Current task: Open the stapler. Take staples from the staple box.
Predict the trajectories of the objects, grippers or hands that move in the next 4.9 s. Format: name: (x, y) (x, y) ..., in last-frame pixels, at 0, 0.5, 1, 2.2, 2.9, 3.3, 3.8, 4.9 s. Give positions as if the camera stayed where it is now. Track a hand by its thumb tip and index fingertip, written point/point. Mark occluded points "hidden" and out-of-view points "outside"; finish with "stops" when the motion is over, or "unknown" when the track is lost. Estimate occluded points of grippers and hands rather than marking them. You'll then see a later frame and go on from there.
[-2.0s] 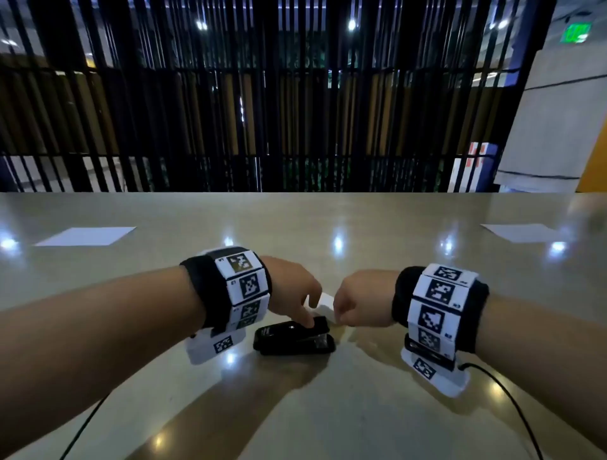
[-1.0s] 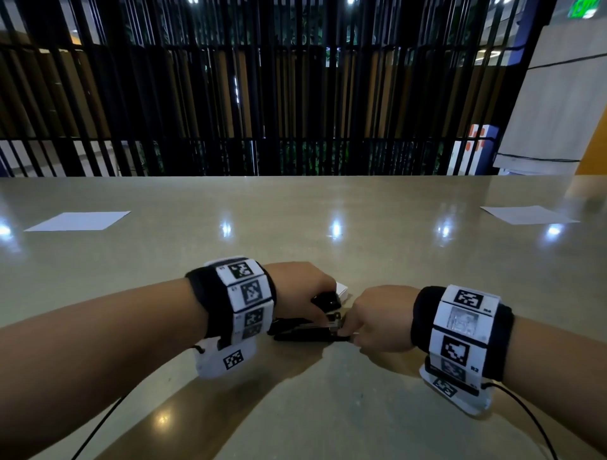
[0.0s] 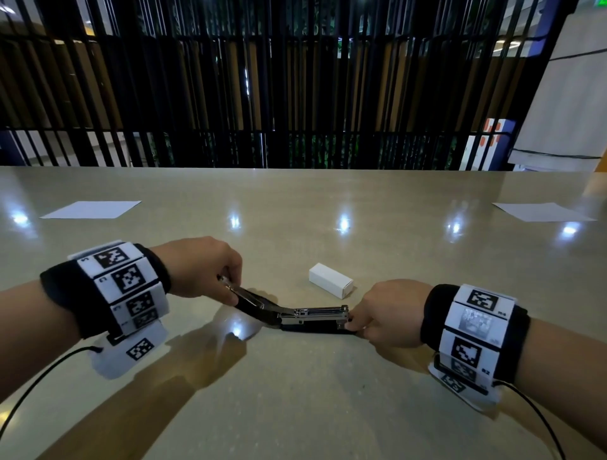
small white staple box: (331, 281) (331, 281) (331, 281) (328, 261) stops
left hand: (241, 301)/(239, 288) (235, 323)/(232, 308) (277, 274)/(258, 279) (333, 272)/(319, 256) (330, 276)/(316, 268) (332, 274)/(315, 266) (332, 274)/(314, 267) (327, 267)/(321, 249)
right hand: (357, 325)/(338, 325) (364, 324)/(339, 324) (344, 261)/(344, 261) (333, 244)/(328, 241) (330, 251)/(333, 257) (331, 238)/(327, 238) (331, 260)/(333, 255) (327, 253)/(327, 249)

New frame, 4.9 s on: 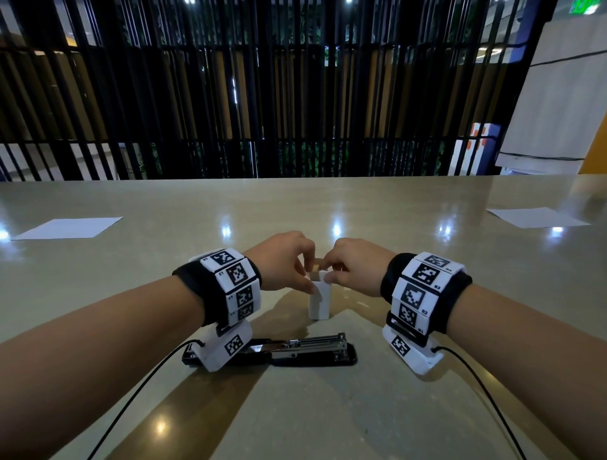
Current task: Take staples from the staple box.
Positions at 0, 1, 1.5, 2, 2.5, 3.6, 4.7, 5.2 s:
left hand: (319, 290)/(312, 269) (316, 288)/(311, 269) (317, 295)/(316, 268) (320, 294)/(309, 264) (318, 292)/(312, 271) (318, 291)/(315, 272) (318, 293)/(315, 270) (297, 289)/(281, 286)
right hand: (319, 274)/(320, 269) (318, 272)/(312, 283) (311, 275)/(315, 274) (314, 257)/(320, 250) (348, 259)/(332, 272) (314, 272)/(321, 271) (316, 279)/(310, 278) (335, 282)/(321, 264)

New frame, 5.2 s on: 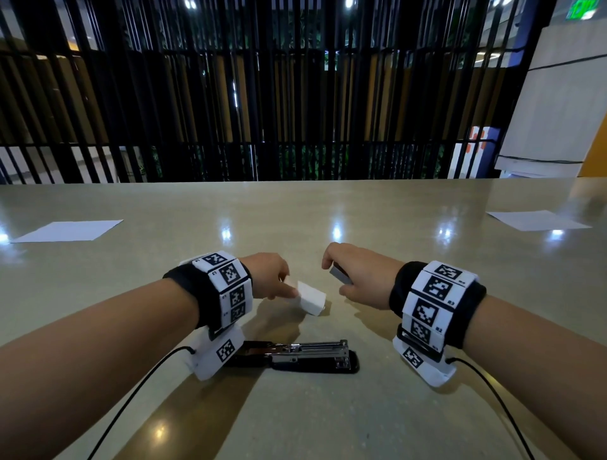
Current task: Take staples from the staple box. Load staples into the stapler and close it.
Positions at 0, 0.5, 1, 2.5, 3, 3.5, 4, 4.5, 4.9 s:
black stapler: (275, 357) (275, 357) (275, 357) (277, 357) (294, 356) (315, 355) (322, 359) (313, 353) (311, 339)
small white staple box: (309, 298) (306, 311) (306, 311) (306, 311) (306, 311) (306, 311) (306, 311) (306, 311) (311, 299)
strip of metal staples: (340, 275) (335, 284) (333, 296) (313, 350) (323, 349) hidden hidden hidden hidden
left hand: (298, 292)/(282, 290) (327, 277)/(316, 282) (327, 294)/(323, 292) (215, 347)/(214, 328) (244, 322)/(242, 306) (336, 346)/(336, 321) (343, 358)/(338, 335) (299, 296)/(314, 280) (295, 303)/(297, 286)
right hand: (337, 285)/(322, 268) (324, 304)/(304, 250) (323, 314)/(301, 247) (314, 361)/(314, 342) (345, 350)/(335, 345) (346, 352)/(329, 300) (378, 383)/(389, 370) (339, 363)/(331, 321) (329, 332)/(333, 321)

